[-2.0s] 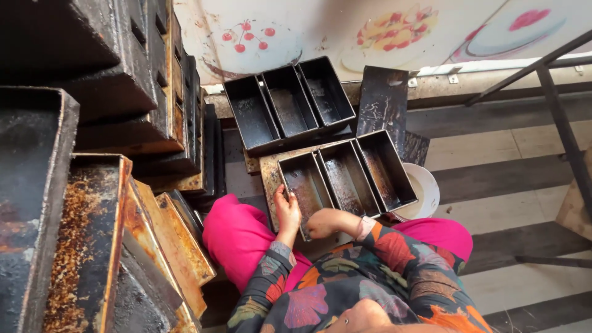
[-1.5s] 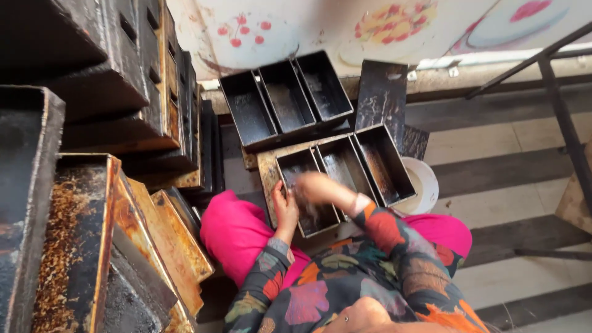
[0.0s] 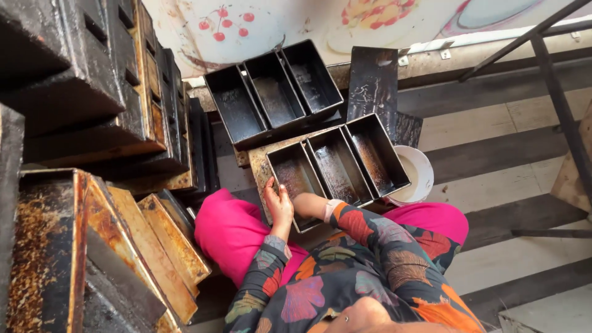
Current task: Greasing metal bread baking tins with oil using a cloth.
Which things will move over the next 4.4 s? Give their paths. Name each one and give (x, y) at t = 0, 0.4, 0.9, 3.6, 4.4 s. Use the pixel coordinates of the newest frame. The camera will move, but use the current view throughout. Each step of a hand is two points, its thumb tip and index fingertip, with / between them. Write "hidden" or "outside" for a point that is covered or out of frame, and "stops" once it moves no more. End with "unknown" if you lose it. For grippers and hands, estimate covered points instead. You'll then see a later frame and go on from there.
three-compartment bread tin with brownish interior: (338, 170) (339, 169) (332, 169) (340, 184) (340, 184)
small oily cloth: hidden (288, 177) hidden (406, 171) (412, 175)
left hand: (282, 185)/(272, 177) (282, 184)/(272, 176) (278, 185)/(269, 177) outside (284, 143)/(280, 134)
right hand: (300, 211)/(299, 210) (296, 203)/(290, 193) (305, 225)/(301, 224) (411, 168)/(410, 159) (417, 169)/(414, 160)

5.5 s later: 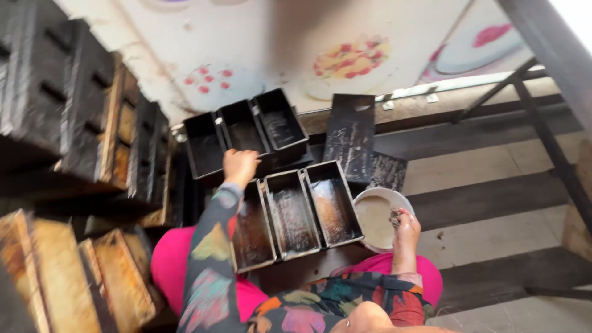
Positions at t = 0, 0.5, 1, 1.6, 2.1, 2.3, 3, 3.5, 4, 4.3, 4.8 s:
three-compartment bread tin with brownish interior: (291, 215) (291, 215) (290, 212) (244, 137) stops
three-compartment bread tin with black interior: (244, 134) (245, 150) (204, 162) (260, 203) (278, 209) (279, 209) (278, 219) (280, 218) (284, 218) stops
small oily cloth: (395, 218) (389, 236) hidden hidden hidden (372, 218) (379, 226) (373, 227) (389, 225) (389, 228) (324, 209)
left hand: (258, 162)/(252, 163) (238, 127)/(224, 136) (212, 140)/(193, 152) (273, 208)/(251, 211) (296, 247)/(281, 250) (299, 253)/(288, 255) (227, 231)/(218, 222) (226, 230)/(218, 223) (232, 231)/(224, 221) stops
right hand: (402, 216)/(401, 209) (388, 231)/(386, 234) (308, 231)/(312, 230) (364, 183)/(369, 185) (374, 210)/(375, 210) (370, 216)/(369, 215) (375, 226)/(375, 223) (365, 216)/(366, 226) (389, 216)/(390, 209) (396, 223)/(394, 214) (323, 200)/(324, 196)

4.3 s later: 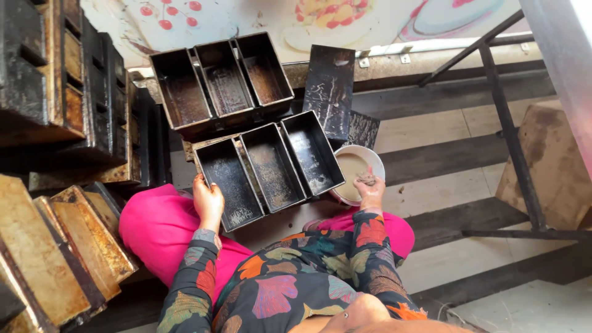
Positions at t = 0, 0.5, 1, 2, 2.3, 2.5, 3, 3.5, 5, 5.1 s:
three-compartment bread tin with black interior: (270, 169) (275, 168) (274, 168) (269, 157) (271, 169) (273, 166) (273, 164) (273, 166) (269, 167) (267, 166)
small oily cloth: (367, 178) (312, 157) (265, 149) (262, 129) (267, 132) (258, 138) hidden hidden (305, 148) (305, 137)
right hand: (374, 172)/(372, 164) (312, 147)/(312, 144) (259, 161)/(260, 152) (260, 140)/(260, 139) (275, 124)/(273, 121) (258, 137)/(256, 136) (257, 206)/(268, 200) (292, 201)/(291, 199) (301, 142)/(306, 152) (303, 128)/(302, 135)

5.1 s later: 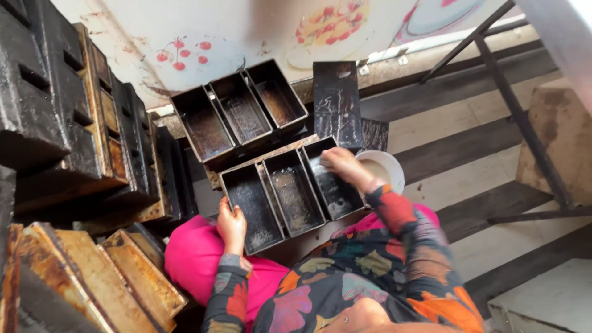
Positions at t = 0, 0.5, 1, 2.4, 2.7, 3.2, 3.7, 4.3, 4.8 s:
three-compartment bread tin with black interior: (291, 193) (290, 203) (294, 196) (287, 199) (284, 203) (285, 197) (290, 198) stops
small oily cloth: (324, 161) hidden hidden (385, 181) (373, 190) (362, 195) (379, 174) (338, 175) (336, 151)
right hand: (322, 153)/(320, 159) (308, 211)/(316, 210) (337, 220)/(337, 219) (389, 172)/(386, 170) (370, 187)/(372, 184) (359, 186)/(359, 192) (373, 161)/(373, 166) (347, 195)/(347, 191) (336, 173)/(337, 169)

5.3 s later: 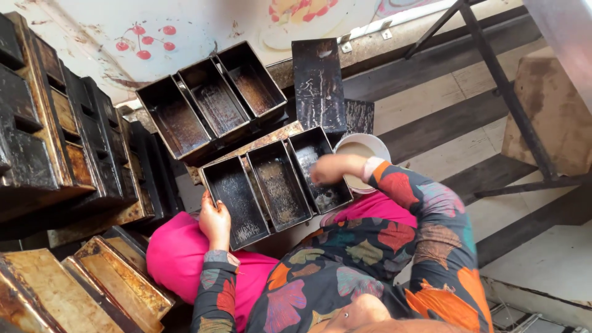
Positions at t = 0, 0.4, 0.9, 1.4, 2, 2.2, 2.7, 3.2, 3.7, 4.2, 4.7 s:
small oily cloth: (314, 177) (304, 146) (297, 149) (303, 145) (316, 136) (314, 121) (303, 155) (306, 159) (290, 165) (270, 171) (281, 174)
right hand: (319, 179)/(316, 180) (307, 141)/(307, 139) (296, 146)/(290, 145) (302, 141)/(304, 141) (321, 132)/(321, 123) (324, 129)/(322, 116) (304, 164)/(301, 158) (315, 167)/(317, 166) (329, 200)/(330, 198) (275, 174)/(269, 169) (303, 185)/(307, 172)

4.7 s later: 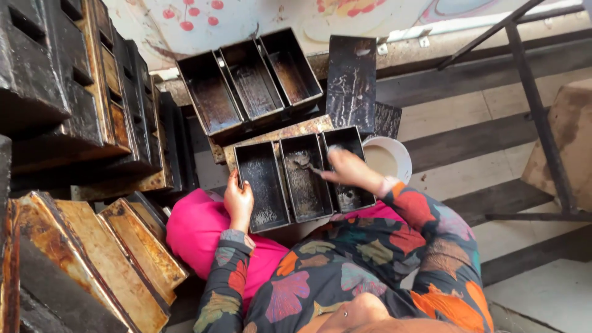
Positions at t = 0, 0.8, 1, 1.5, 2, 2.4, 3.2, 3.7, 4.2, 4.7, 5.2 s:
three-compartment bread tin with black interior: (304, 179) (307, 178) (306, 180) (305, 179) (305, 171) (305, 159) (304, 153) (305, 151) (305, 157) (306, 163) (313, 162)
small oily cloth: (303, 164) (296, 175) (295, 171) (294, 161) (307, 205) (372, 153) (358, 176) (375, 168) (393, 170) (384, 167) (389, 158)
left hand: (246, 181)/(235, 169) (249, 181)/(238, 170) (248, 182)/(238, 170) (248, 181)/(237, 170) (250, 180)/(239, 169) (254, 181)/(239, 175) (256, 180)/(242, 170) (259, 181)/(244, 170) (259, 185)/(246, 176) (257, 188)/(242, 179) (264, 184)/(251, 179)
right hand: (324, 178)/(330, 165) (301, 185)/(301, 185) (305, 209)/(306, 208) (303, 170)/(301, 166) (312, 207)/(308, 206) (386, 150)/(373, 149) (361, 182)/(358, 178) (382, 154)/(378, 157) (402, 165)/(405, 160) (385, 151)/(382, 157) (391, 155)/(398, 145)

